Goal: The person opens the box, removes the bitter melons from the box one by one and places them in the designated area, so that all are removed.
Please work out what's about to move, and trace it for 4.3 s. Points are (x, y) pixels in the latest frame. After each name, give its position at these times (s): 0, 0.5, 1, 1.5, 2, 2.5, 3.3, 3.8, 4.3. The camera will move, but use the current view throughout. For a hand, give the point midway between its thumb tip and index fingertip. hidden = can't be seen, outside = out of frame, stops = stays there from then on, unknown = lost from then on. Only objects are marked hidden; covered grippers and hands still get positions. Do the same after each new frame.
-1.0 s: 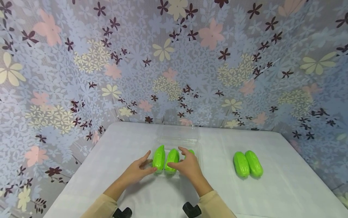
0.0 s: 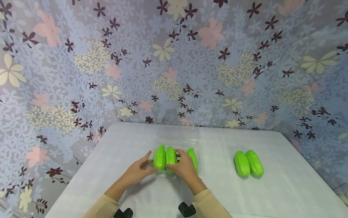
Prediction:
green bitter melon: (171, 159) (172, 156) (176, 153) (186, 150) (193, 149) (203, 150) (219, 157) (226, 160) (229, 162)
right hand: (175, 157) (175, 155) (180, 152) (190, 149) (198, 148) (208, 149) (223, 156) (230, 160) (232, 162)

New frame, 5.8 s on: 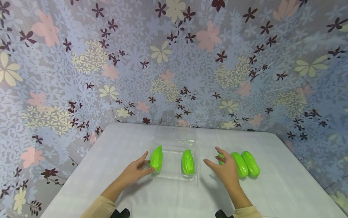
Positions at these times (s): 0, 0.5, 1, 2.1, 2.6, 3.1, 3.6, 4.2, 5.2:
green bitter melon: (188, 162) (188, 162) (188, 162) (181, 160) (182, 157) (189, 153) (201, 151) (218, 153) (249, 160)
green bitter melon: (251, 163) (251, 163) (251, 163) (251, 163) (251, 163) (251, 163) (251, 163) (251, 163) (258, 166)
right hand: (214, 152) (206, 151) (195, 153) (184, 162) (185, 159) (192, 155) (205, 154) (223, 156) (255, 162)

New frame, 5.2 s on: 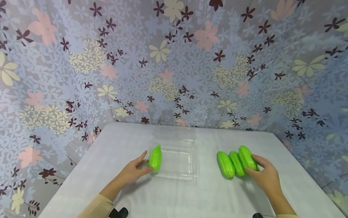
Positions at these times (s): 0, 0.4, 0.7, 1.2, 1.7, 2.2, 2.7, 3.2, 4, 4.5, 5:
right hand: (253, 161) (253, 161) (254, 161) (255, 164) (257, 160) (250, 150) (241, 148) (221, 145) (199, 147) (190, 148) (183, 149)

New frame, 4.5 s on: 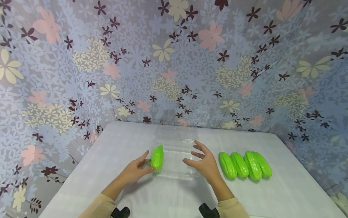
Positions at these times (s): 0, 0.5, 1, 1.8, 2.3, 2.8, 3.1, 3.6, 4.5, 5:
green bitter melon with pointed tip: (157, 159) (157, 159) (157, 159) (157, 159) (157, 159) (158, 159) (158, 158) (158, 157) (176, 150) (196, 149)
right hand: (193, 149) (186, 150) (178, 151) (171, 151) (165, 153) (162, 154) (162, 155) (162, 156) (179, 149) (200, 147)

